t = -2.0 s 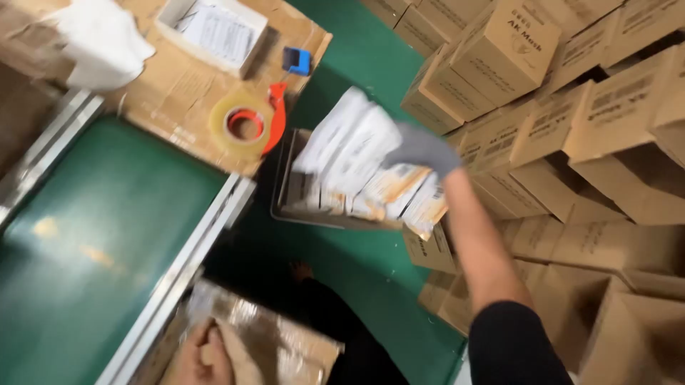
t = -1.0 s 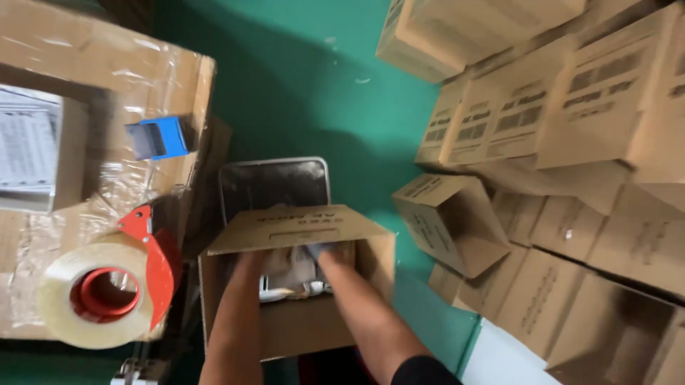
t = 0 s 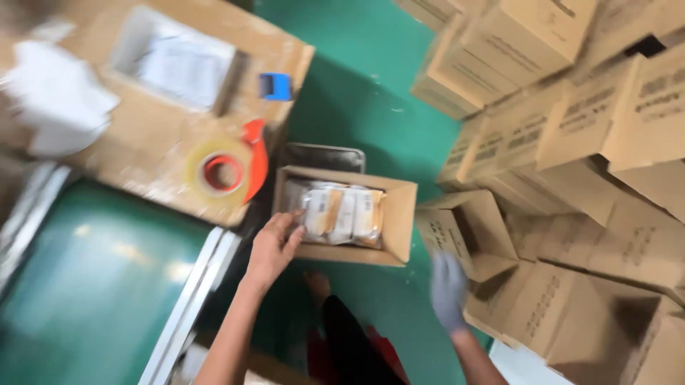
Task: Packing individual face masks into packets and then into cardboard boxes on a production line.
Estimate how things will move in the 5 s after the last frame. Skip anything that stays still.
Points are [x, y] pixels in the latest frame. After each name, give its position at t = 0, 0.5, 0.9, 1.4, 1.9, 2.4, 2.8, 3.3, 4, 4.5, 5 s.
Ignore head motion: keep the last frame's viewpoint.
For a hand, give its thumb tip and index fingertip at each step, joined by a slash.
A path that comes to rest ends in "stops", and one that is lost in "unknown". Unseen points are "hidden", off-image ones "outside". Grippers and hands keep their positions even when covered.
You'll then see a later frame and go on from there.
left hand: [304, 233]/[304, 217] outside outside outside outside outside outside outside outside outside outside
right hand: [436, 258]/[427, 258] outside [326, 361]/[328, 357] [69, 383]/[58, 369] outside outside outside outside outside outside outside

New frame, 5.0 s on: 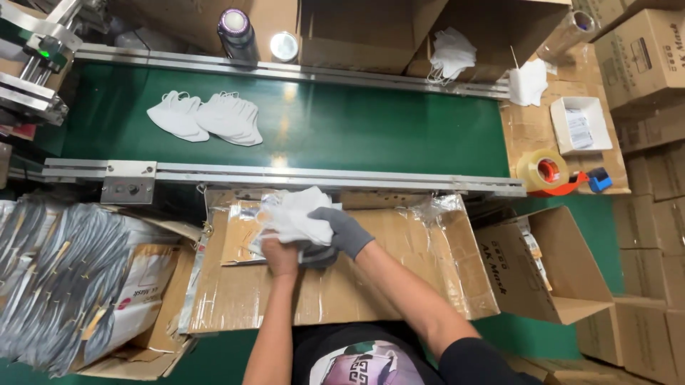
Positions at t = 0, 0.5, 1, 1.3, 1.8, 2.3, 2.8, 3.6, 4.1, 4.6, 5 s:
stack of white face masks: [296, 216] [320, 202] hidden hidden hidden hidden hidden hidden hidden hidden hidden
white and orange mask packet: [257, 231] [298, 180] [325, 211] [310, 229] [318, 205] [389, 235] stops
single white face mask: hidden hidden hidden hidden hidden hidden [295, 140] [322, 253] [350, 284] [352, 290] [350, 282]
left hand: [294, 233]/[290, 222] [325, 214]/[322, 214] [327, 234]/[321, 228] [290, 194]/[289, 188] [279, 174]/[279, 182] [264, 126]/[259, 133] [308, 159]/[308, 162] [318, 263]/[296, 250] [326, 275]/[319, 282] [317, 280]/[317, 282] [323, 276]/[321, 281]
right hand: [311, 211]/[303, 208] [325, 211]/[334, 209] [336, 212]/[334, 191] [334, 197]/[344, 195] [366, 233]/[360, 230] [394, 222]/[408, 203] [356, 172]/[367, 151] [331, 249]/[338, 240] [373, 260]/[370, 268] [386, 266]/[381, 275] [387, 261]/[380, 263]

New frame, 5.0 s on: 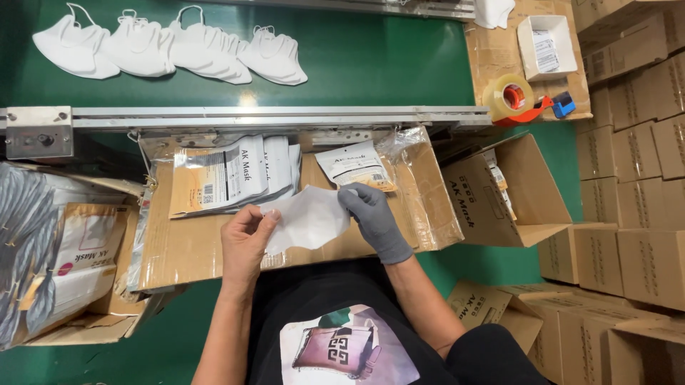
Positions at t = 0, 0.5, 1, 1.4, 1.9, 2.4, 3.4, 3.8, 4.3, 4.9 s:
single white face mask: [306, 219] [315, 190] [299, 159] [297, 58] hidden hidden hidden hidden hidden hidden
stack of white face masks: [274, 58] [274, 58] [274, 58] [274, 58] [327, 43] [291, 43] [207, 45] [230, 75] [251, 78] [269, 99]
left hand: [275, 215]/[274, 220] [290, 201]/[282, 199] [261, 139]/[264, 121] [288, 71]/[287, 73] [248, 77]/[246, 79] [246, 68]/[215, 55] [211, 68]/[193, 53] [232, 79]/[215, 72] [260, 99]/[243, 79] [255, 179]/[242, 179]
right hand: [344, 195]/[337, 199] [352, 169]/[341, 166] [335, 139]/[325, 137] [383, 112]/[379, 107] [319, 57]/[333, 55] [296, 58]/[302, 56] [247, 56]/[240, 24] [266, 68]/[282, 43] [257, 93]/[261, 52] [280, 105]/[281, 90]

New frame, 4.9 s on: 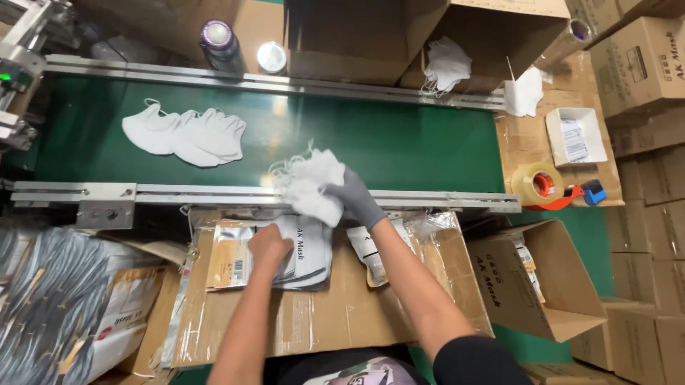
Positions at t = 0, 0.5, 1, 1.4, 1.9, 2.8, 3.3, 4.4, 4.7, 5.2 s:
stack of white face masks: [314, 185] [294, 244] [319, 236] hidden hidden hidden hidden hidden hidden hidden
white and orange mask packet: [252, 253] [245, 254] [310, 192] [299, 221] [299, 263] [392, 265] [378, 260] stops
stack of white face masks: [209, 138] [209, 138] [209, 138] [209, 138] [209, 138] [209, 138] [209, 138] [345, 132] [326, 134] [330, 137]
left hand: [288, 247]/[276, 245] [273, 247]/[267, 241] [314, 235]/[303, 226] [305, 246]/[321, 259] [284, 230]/[284, 226] [297, 228]/[298, 226] [315, 207]/[313, 197] [281, 133]/[277, 135] [276, 135]/[253, 120] [299, 177]/[288, 159]
right hand: [321, 188]/[322, 171] [304, 235]/[300, 231] [317, 224]/[319, 217] [312, 236]/[311, 213] [310, 250]/[320, 235] [416, 265]/[408, 249] [365, 196]/[371, 187] [347, 142]/[359, 123] [331, 139]/[336, 125] [337, 142]/[337, 127]

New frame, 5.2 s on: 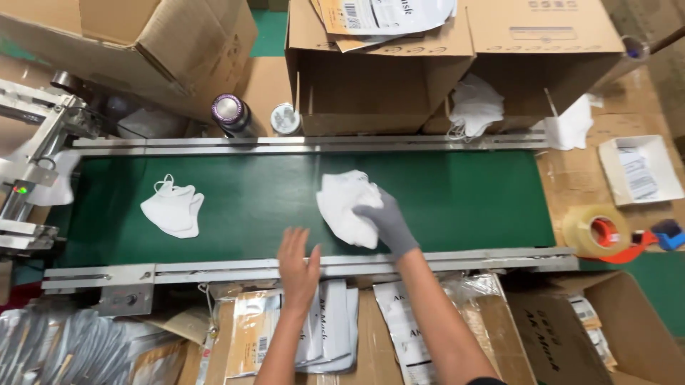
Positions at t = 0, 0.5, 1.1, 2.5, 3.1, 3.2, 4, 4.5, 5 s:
stack of white face masks: [349, 207] outside outside [297, 246] [332, 259] [303, 335] outside outside hidden
white and orange mask packet: [268, 332] [268, 332] [268, 332] [268, 332] [251, 336] [254, 335] [261, 320] [258, 343] [296, 328]
left hand: [319, 249]/[306, 231] [306, 279]/[298, 242] [311, 283]/[301, 246] [307, 233]/[295, 215] [269, 316]/[269, 316] [284, 333]/[281, 336] [295, 310]/[291, 304] [299, 338]/[288, 323] [332, 323]/[328, 321]
right hand: [357, 209]/[357, 190] [373, 243]/[376, 226] [378, 243]/[380, 227] [314, 250]/[315, 216] [330, 255]/[335, 225] [336, 264]/[341, 237] [313, 295]/[318, 276] [298, 321]/[293, 311] [319, 334]/[319, 302]

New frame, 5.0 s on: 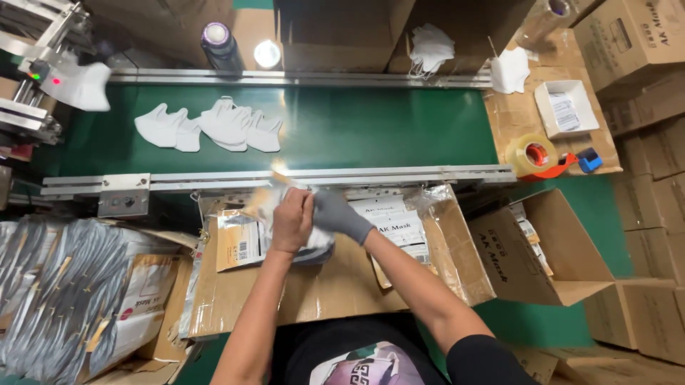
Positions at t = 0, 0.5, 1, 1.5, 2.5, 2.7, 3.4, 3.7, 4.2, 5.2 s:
white and orange mask packet: [280, 209] [296, 190] [300, 219] [278, 225] [383, 209] stops
stack of white face masks: [252, 128] [252, 128] [252, 128] [252, 128] [280, 124] [272, 115] [294, 115] [305, 128] [320, 139] [351, 155]
left hand: [311, 198]/[307, 197] [312, 218]/[317, 228] [283, 184]/[285, 184] [248, 181]/[245, 194] [267, 133]/[264, 129] [276, 134]/[271, 131] [268, 134]/[260, 125] [277, 133]/[257, 123] [218, 124]/[187, 123] [298, 200]/[272, 158]
right hand: [300, 215]/[299, 191] [314, 191]/[309, 179] [301, 203]/[314, 198] [307, 246]/[318, 247] [298, 119]/[319, 123] [279, 115]/[285, 115] [302, 113]/[303, 106] [304, 134]/[302, 127] [324, 139]/[326, 130] [356, 152]/[357, 144]

